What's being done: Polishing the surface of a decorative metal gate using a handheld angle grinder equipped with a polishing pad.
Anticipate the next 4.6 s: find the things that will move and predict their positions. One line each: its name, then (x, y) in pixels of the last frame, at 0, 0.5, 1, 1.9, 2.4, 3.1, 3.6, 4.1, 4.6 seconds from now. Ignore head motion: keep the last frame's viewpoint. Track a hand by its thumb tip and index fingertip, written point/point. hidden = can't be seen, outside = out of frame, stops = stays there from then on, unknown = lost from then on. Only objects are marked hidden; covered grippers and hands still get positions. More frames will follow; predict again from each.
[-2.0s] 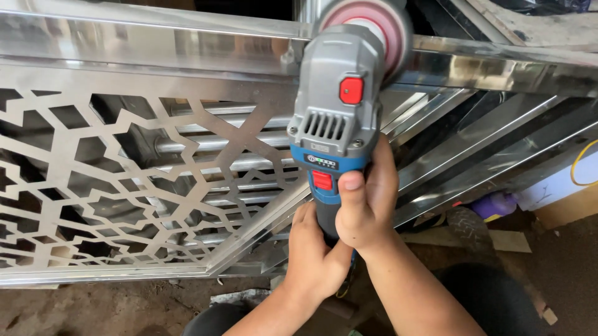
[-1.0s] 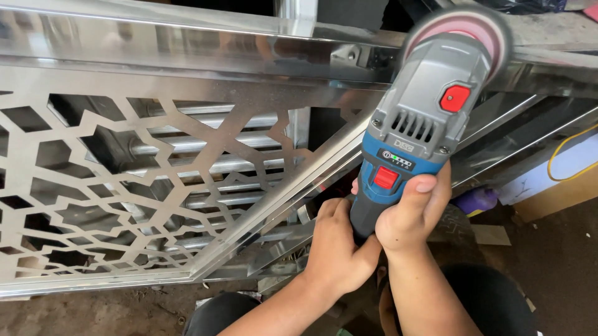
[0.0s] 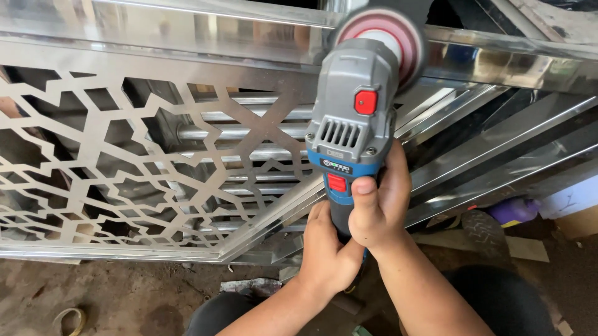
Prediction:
blue and gray angle grinder: (348, 129) (409, 132) (355, 134) (397, 132) (392, 123) (442, 155) (496, 198) (445, 159) (431, 154)
left hand: (362, 229)/(348, 223) (385, 233)/(371, 226) (361, 234)/(348, 226) (375, 236)/(357, 230) (383, 234)/(357, 222) (402, 247)/(380, 187) (406, 253)/(396, 211) (410, 243)/(391, 196) (409, 238)/(391, 195)
right hand: (365, 183)/(360, 138) (419, 186)/(403, 148) (370, 190)/(363, 147) (408, 188)/(384, 157) (408, 183)/(379, 149) (447, 207)/(395, 172) (491, 257)/(449, 171) (448, 209)/(408, 175) (437, 201)/(412, 165)

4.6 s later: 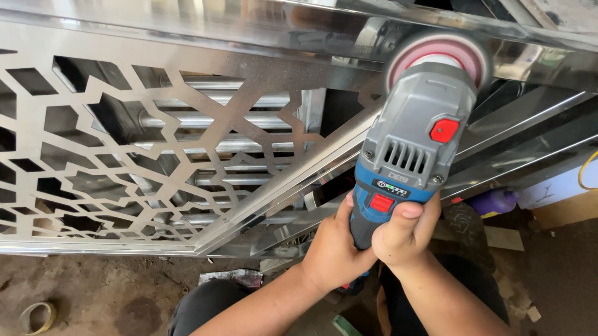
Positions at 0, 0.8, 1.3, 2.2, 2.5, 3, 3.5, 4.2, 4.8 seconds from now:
blue and gray angle grinder: (409, 152) (419, 148) (413, 146) (432, 139) (425, 137) (429, 137) (390, 135) (336, 130) (377, 128)
left hand: (385, 240)/(368, 193) (388, 247)/(368, 194) (394, 247)/(379, 206) (395, 244)/(373, 195) (395, 243)/(372, 194) (394, 243)/(374, 194) (377, 239)/(361, 197) (346, 236)/(327, 190) (347, 235)/(341, 193)
right hand: (410, 209)/(389, 164) (419, 205)/(371, 182) (418, 204)/(387, 171) (438, 201)/(374, 189) (428, 200)/(383, 170) (432, 200)/(378, 178) (396, 199)/(372, 151) (342, 198)/(337, 135) (368, 197)/(340, 159)

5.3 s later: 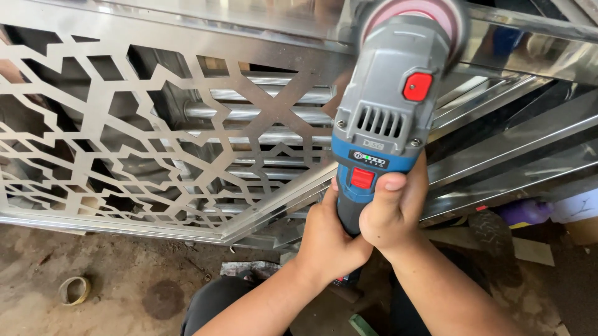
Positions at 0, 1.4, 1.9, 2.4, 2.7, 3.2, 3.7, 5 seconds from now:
blue and gray angle grinder: (383, 118) (372, 114) (400, 118) (380, 115) (402, 113) (400, 107) (395, 104) (380, 119)
left hand: (370, 226)/(362, 189) (372, 223)/(359, 188) (379, 224)/(373, 186) (375, 224)/(360, 186) (378, 223)/(372, 187) (371, 221)/(367, 180) (376, 218)/(360, 198) (376, 220)/(360, 202)
right hand: (395, 182)/(376, 130) (388, 178)/(365, 134) (410, 179)/(387, 135) (393, 178)/(370, 135) (410, 179)/(389, 129) (401, 171)/(384, 127) (405, 166)/(385, 121) (406, 172)/(396, 116)

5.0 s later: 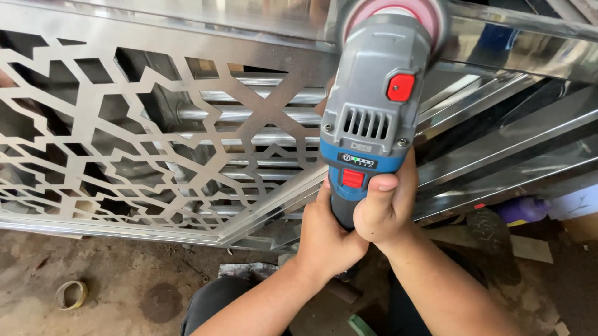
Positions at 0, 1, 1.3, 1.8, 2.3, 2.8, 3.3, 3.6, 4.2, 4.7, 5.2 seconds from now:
blue and gray angle grinder: (369, 119) (364, 121) (375, 120) (435, 128) (446, 131) (379, 125) (398, 128) (441, 128) (431, 125) (413, 124) (404, 123)
left hand: (368, 221)/(351, 202) (367, 221)/(354, 204) (370, 223)/(355, 204) (403, 229)/(386, 202) (405, 232)/(387, 205) (368, 227)/(353, 204) (381, 227)/(362, 203) (406, 231)/(385, 204) (399, 232)/(385, 184) (388, 230)/(378, 183) (382, 231)/(373, 189)
right hand: (394, 172)/(384, 116) (383, 179)/(376, 121) (392, 177)/(388, 116) (435, 187)/(430, 124) (435, 187)/(432, 126) (399, 177)/(397, 114) (408, 184)/(385, 131) (434, 191)/(395, 145) (436, 186)/(391, 154) (419, 188)/(387, 149) (407, 188)/(385, 140)

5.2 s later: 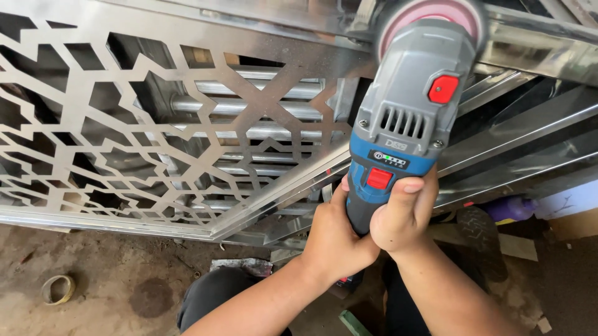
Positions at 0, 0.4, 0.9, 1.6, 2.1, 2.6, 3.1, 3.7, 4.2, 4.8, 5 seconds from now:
blue and gray angle grinder: (405, 118) (410, 121) (406, 122) (406, 119) (395, 121) (403, 124) (423, 118) (417, 117) (421, 124) (422, 125) (413, 123)
left hand: (380, 226)/(371, 184) (382, 226)/(372, 186) (380, 226)/(374, 189) (380, 225)/(373, 182) (374, 225)/(367, 185) (371, 227)/(361, 184) (389, 225)/(377, 185) (385, 221)/(371, 175) (380, 222)/(363, 175) (379, 225)/(366, 178) (376, 224)/(365, 180)
right hand: (409, 181)/(386, 134) (411, 182)/(370, 158) (412, 184)/(383, 144) (411, 181)/(392, 133) (401, 181)/(375, 145) (405, 186)/(363, 155) (409, 173)/(378, 150) (404, 171)/(372, 150) (411, 176)/(374, 147) (412, 174)/(377, 149) (403, 175)/(364, 161)

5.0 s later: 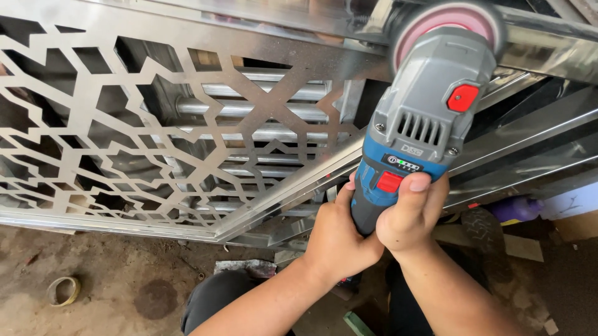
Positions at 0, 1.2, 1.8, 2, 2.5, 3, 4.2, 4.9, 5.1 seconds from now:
blue and gray angle grinder: (421, 124) (373, 116) (389, 120) (374, 115) (384, 113) (410, 118) (448, 126) (459, 126) (435, 126)
left hand: (384, 226)/(372, 182) (363, 223)/(351, 190) (365, 222)/(355, 188) (362, 224)/(348, 192) (363, 221)/(354, 189) (383, 223)/(365, 197) (420, 221)/(399, 202) (428, 223)/(406, 203) (412, 225)/(394, 205)
right hand: (414, 177)/(372, 163) (372, 173)/(353, 138) (385, 173)/(359, 149) (376, 172)/(359, 133) (381, 171)/(366, 132) (399, 170)/(391, 125) (448, 171)/(454, 119) (463, 176)/(473, 121) (451, 172)/(463, 117)

